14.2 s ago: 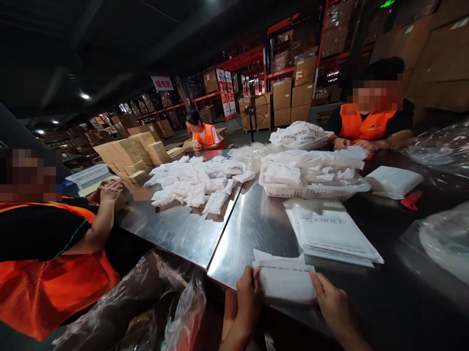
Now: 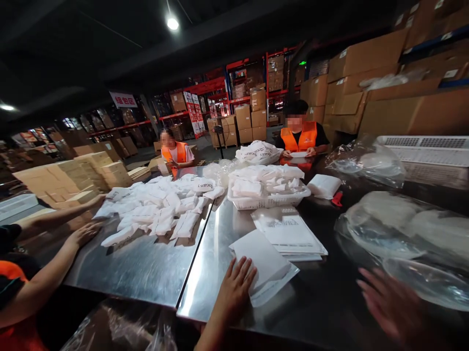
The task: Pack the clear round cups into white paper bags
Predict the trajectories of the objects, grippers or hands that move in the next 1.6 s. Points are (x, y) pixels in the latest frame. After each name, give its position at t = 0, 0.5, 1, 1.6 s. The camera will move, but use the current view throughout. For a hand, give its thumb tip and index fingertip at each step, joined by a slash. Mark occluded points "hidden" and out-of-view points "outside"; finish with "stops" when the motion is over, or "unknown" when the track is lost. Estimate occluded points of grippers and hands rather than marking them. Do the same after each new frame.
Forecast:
white paper bag: (264, 265) (263, 265) (256, 269) (260, 292)
left hand: (242, 280)/(255, 268) (248, 276)/(255, 271) (237, 285)/(249, 285) (255, 327)/(260, 312)
right hand: (343, 283)/(331, 272) (277, 260)/(267, 263) (273, 263)/(271, 266) (285, 318)/(265, 315)

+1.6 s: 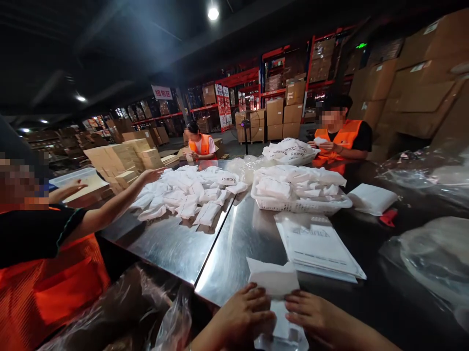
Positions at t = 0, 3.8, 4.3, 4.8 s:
left hand: (268, 329)/(275, 317) (304, 256)/(307, 262) unknown
right hand: (303, 332)/(281, 322) (455, 300)/(435, 286) (461, 296)/(458, 297) outside

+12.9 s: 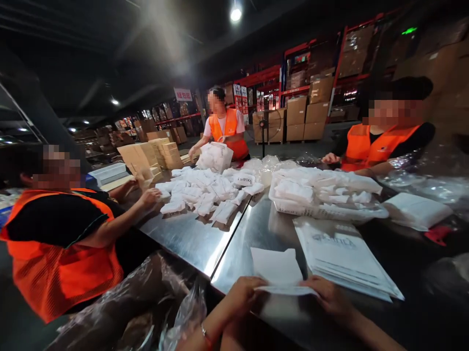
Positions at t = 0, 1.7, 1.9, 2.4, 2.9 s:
white paper bag: (280, 273) (284, 279) (287, 281) (286, 281) (293, 280)
left hand: (265, 291)/(273, 294) (257, 268)/(257, 287) (260, 271)/(261, 287) (257, 271)/(261, 286) unknown

